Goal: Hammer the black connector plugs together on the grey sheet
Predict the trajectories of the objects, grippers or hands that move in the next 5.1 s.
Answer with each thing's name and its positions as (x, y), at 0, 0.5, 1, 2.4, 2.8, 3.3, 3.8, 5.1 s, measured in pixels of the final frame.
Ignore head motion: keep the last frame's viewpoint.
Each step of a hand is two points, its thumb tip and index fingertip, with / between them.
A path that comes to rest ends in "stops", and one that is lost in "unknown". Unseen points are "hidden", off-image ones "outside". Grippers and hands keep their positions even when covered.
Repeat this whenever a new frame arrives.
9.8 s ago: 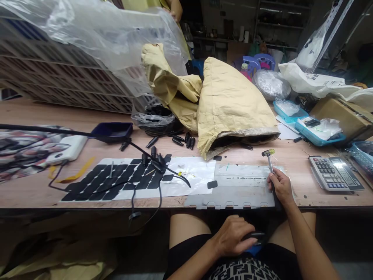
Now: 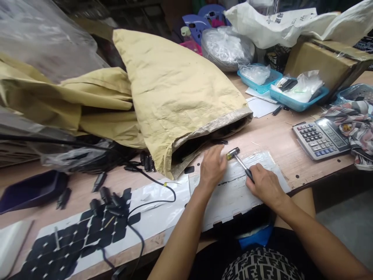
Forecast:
small yellow-tipped hammer: (246, 170) (267, 174) (265, 190) (257, 162) (263, 153) stops
black connector plug: (220, 142) (230, 163) (237, 173) (240, 175) (262, 241) hidden hidden hidden
left hand: (224, 158)/(227, 147) (230, 165)/(233, 160) (237, 176)/(236, 172) (241, 178)/(240, 174) (258, 242)/(259, 232) (256, 238)/(256, 221) (205, 155)/(202, 147) (207, 150)/(202, 149)
right hand: (252, 176)/(252, 176) (266, 176)/(266, 176) (268, 200)/(263, 190) (256, 171)/(258, 174) (257, 155)/(262, 160) (257, 155)/(262, 161) (257, 155)/(261, 160) (256, 154)/(259, 158)

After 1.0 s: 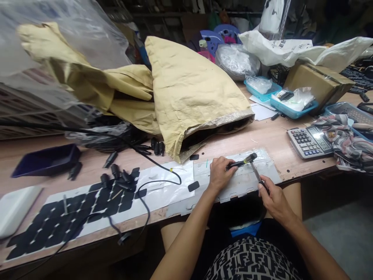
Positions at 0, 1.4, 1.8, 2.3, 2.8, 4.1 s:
small yellow-tipped hammer: (259, 177) (253, 154) (259, 147) stops
black connector plug: (235, 164) (237, 166) (252, 220) hidden hidden hidden
left hand: (235, 166)/(235, 163) (238, 169)/(237, 165) (249, 219)/(250, 213) (247, 225)/(248, 210) (210, 145)/(207, 138) (210, 143)/(206, 142)
right hand: (260, 185)/(257, 178) (252, 161)/(253, 165) (254, 148)/(258, 154) stops

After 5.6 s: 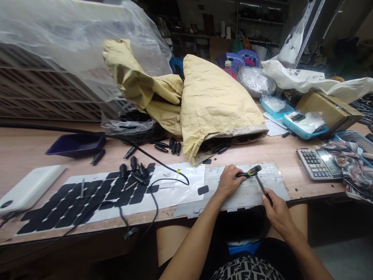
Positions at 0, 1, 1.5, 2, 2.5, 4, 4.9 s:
small yellow-tipped hammer: (262, 188) (269, 167) (270, 166) (269, 165) (270, 167) (258, 180) (269, 166)
black connector plug: (242, 175) (246, 173) (250, 226) hidden hidden hidden hidden
black connector plug: hidden hidden hidden hidden (223, 147) (240, 171) (263, 235)
left hand: (244, 177)/(244, 174) (245, 175)/(244, 174) (250, 232)/(249, 227) (250, 229)/(252, 221) (225, 150)/(225, 148) (241, 175)/(240, 171) (258, 237)/(257, 228)
right hand: (264, 196)/(260, 192) (266, 168)/(265, 173) (266, 168)/(266, 172) (266, 168)/(266, 173) (267, 169)/(267, 172) (259, 185)/(255, 181) (266, 169)/(266, 170)

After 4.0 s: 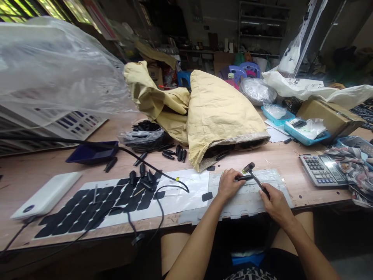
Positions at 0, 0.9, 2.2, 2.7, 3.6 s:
small yellow-tipped hammer: (261, 186) (272, 172) (273, 173) (266, 179) (255, 185)
black connector plug: (243, 177) (267, 244) hidden hidden hidden
black connector plug: hidden hidden (227, 160) (242, 174) (240, 175)
left hand: (244, 181)/(243, 178) (262, 246)/(261, 236) (228, 164)/(227, 163) (242, 177)/(241, 174) (244, 178)/(242, 174)
right hand: (262, 191)/(258, 187) (269, 175)/(268, 176) (270, 175)/(268, 176) (267, 183)/(263, 183) (257, 188)/(254, 188)

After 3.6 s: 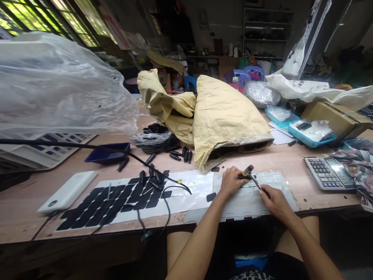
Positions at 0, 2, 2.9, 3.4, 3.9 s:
small yellow-tipped hammer: (259, 187) (273, 175) stops
left hand: (247, 180)/(246, 176) (259, 244)/(257, 237) (241, 212)/(243, 205) (209, 160)/(213, 155) (233, 166)/(233, 163)
right hand: (261, 190)/(257, 190) (272, 177)/(269, 178) stops

